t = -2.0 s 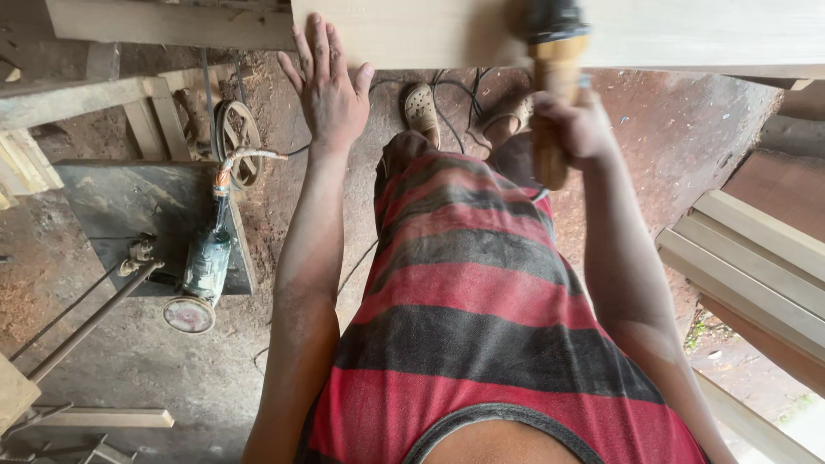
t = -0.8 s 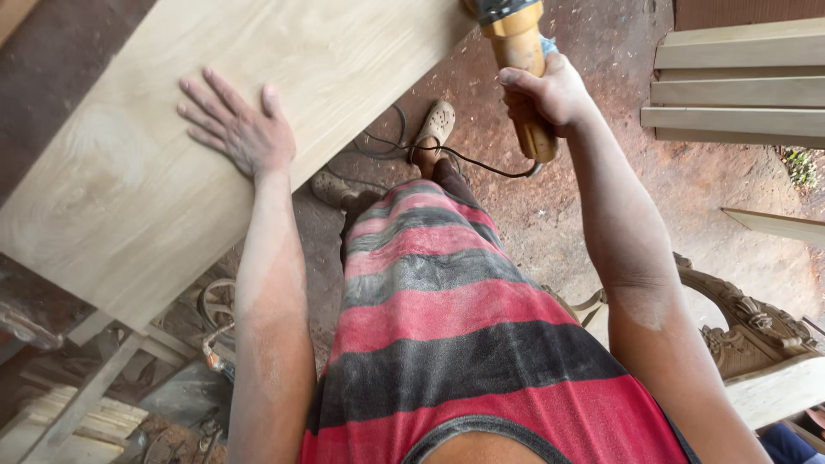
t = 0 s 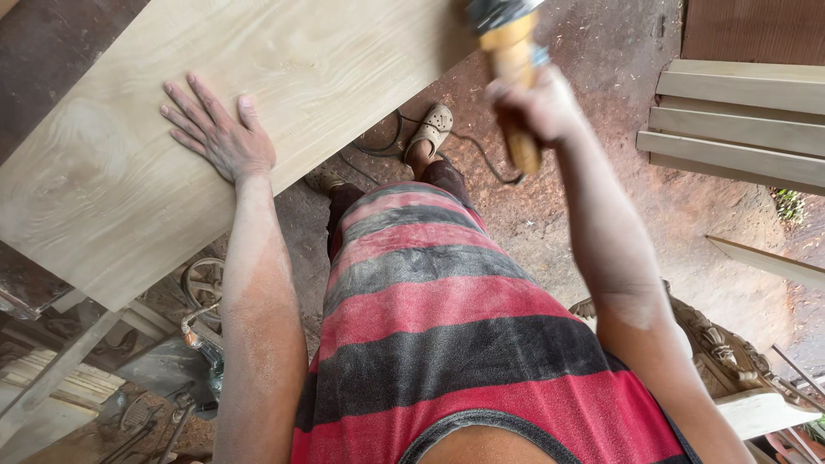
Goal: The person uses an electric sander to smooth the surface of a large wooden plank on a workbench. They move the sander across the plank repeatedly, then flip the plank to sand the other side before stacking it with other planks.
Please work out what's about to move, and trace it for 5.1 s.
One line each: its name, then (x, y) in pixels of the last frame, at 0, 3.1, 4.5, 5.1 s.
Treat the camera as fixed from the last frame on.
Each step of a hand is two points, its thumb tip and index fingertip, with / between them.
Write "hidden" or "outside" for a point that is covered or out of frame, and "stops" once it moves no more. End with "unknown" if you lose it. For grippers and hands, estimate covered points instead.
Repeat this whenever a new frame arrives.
yellow and black electric sander: (512, 67) (316, 137) outside (391, 52)
right hand: (497, 91)/(503, 78) (316, 162)/(324, 146) outside (396, 82)/(397, 40)

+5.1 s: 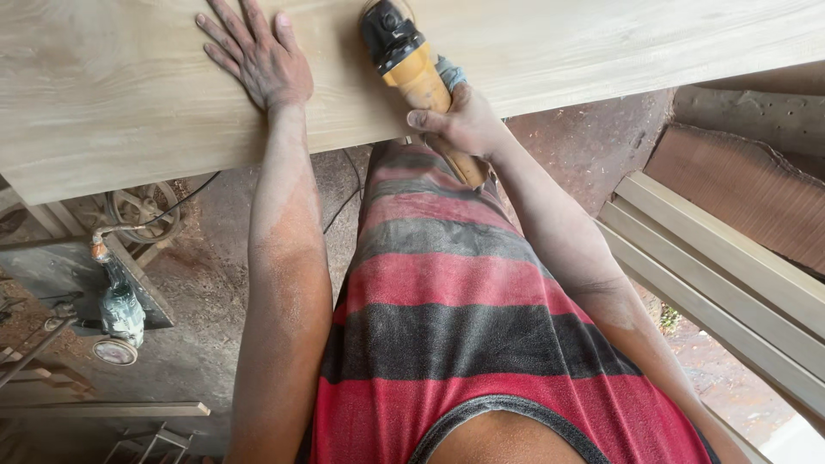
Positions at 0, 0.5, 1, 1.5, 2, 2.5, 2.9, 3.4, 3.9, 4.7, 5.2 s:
yellow and black electric sander: (423, 88) (538, 67) (432, 101) (423, 106) (415, 73) (546, 18) outside outside outside outside outside
left hand: (278, 13)/outside (287, 14)/outside (193, 45)/(151, 27) (122, 74)/(75, 68) (131, 51)/(80, 45) (362, 20)/outside outside outside stops
right hand: (417, 117)/(433, 78) (522, 82)/(530, 76) (420, 123)/(426, 106) (408, 127)/(424, 109) (401, 88)/(414, 81) (530, 32)/(535, 36) outside (494, 7)/outside outside outside outside

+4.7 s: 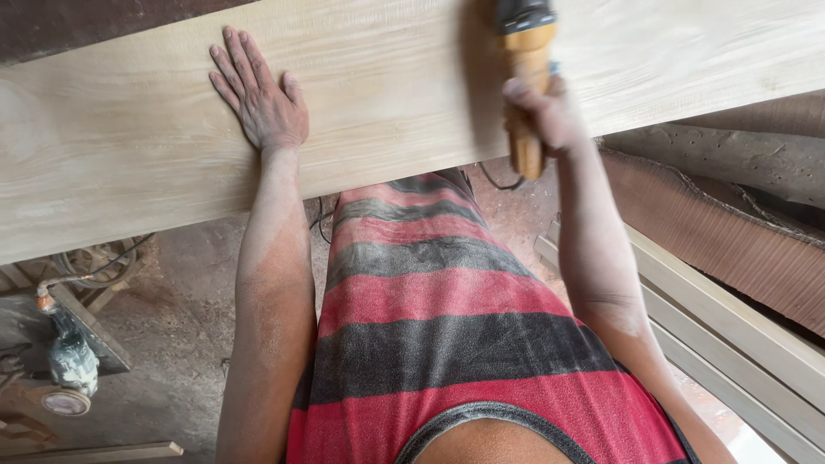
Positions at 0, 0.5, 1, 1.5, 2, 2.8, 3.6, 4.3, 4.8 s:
yellow and black electric sander: (528, 67) (588, 51) (642, 48) (507, 102) (612, 96) (607, 99) (450, 129) (477, 142) (432, 164)
left hand: (291, 76)/(239, 36) (291, 77)/(241, 39) (289, 77)/(239, 37) (288, 75)/(238, 37) (288, 73)/(238, 35) (285, 75)/(236, 36) (290, 68)/(242, 34) (346, 170)/(309, 118) (293, 174)/(290, 145)
right hand: (513, 85)/(518, 83) (572, 63)/(577, 66) (621, 58)/(622, 60) (495, 123)/(506, 105) (589, 109)/(590, 102) (594, 112)/(595, 110) (442, 153)/(457, 129) (463, 154)/(469, 148) (420, 178)/(428, 173)

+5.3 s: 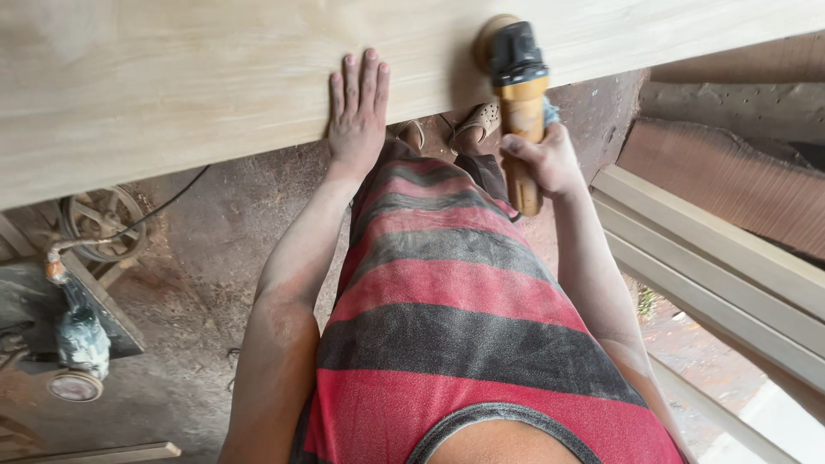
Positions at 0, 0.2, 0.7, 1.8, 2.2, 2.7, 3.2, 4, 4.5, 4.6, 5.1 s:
yellow and black electric sander: (522, 113) (500, 109) (563, 95) (572, 36) (493, 87) (559, 74) (470, 106) (723, 97) outside outside (824, 79)
left hand: (367, 104)/(381, 62) (360, 113)/(375, 71) (355, 117)/(376, 74) (336, 136)/(275, 92) (384, 144)/(314, 81) unknown
right hand: (508, 142)/(514, 123) (490, 139)/(496, 116) (550, 115)/(551, 110) (557, 53)/(559, 54) (486, 97)/(491, 62) (546, 92)/(545, 84) (461, 131)/(471, 103) (708, 106)/(697, 109) outside outside (809, 99)/(795, 101)

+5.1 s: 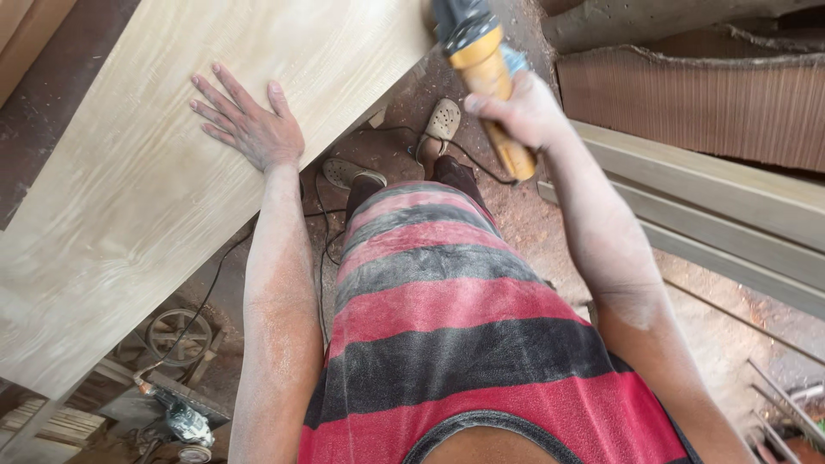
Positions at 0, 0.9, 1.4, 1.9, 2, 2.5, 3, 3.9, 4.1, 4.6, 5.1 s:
yellow and black electric sander: (486, 75) (516, 166) (518, 178) (477, 139) (503, 123) (661, 17) outside outside outside outside (546, 73)
left hand: (273, 83)/(214, 67) (336, 104)/(359, 58) (350, 149)/(377, 111) (340, 70)/(264, 43) (340, 69)/(252, 30) (333, 81)/(239, 34) stops
right hand: (473, 108)/(487, 100) (498, 198)/(506, 176) (497, 211)/(507, 185) (475, 179)/(487, 152) (495, 161)/(512, 135) (635, 52)/(640, 35) (662, 19)/(661, 11) (649, 8)/(649, 0) outside outside/(707, 4) (539, 103)/(545, 92)

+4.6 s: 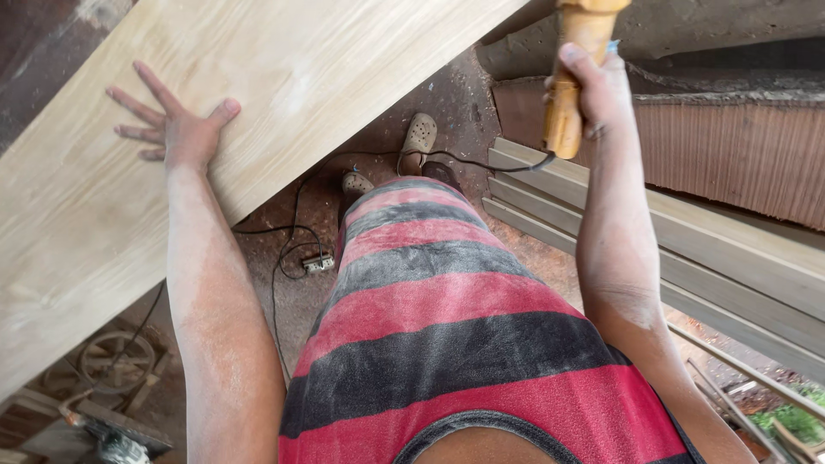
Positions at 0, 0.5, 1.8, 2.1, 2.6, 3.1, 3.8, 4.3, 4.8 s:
yellow and black electric sander: (583, 39) (432, 110) outside outside (514, 3) (561, 42) (500, 98) (395, 168) (292, 229)
left hand: (235, 109)/(131, 71) (237, 110)/(137, 67) (243, 110)/(138, 67) (241, 108)/(135, 66) (240, 107)/(136, 64) (239, 109)/(136, 69) (242, 101)/(163, 78) (182, 208)/(142, 199) (126, 257)/(97, 263)
right hand: (566, 50)/(566, 53) (425, 138)/(436, 126) outside outside (499, 25)/(501, 24) (544, 55)/(544, 58) (486, 113)/(492, 106) (383, 183)/(391, 178) (296, 251)/(305, 234)

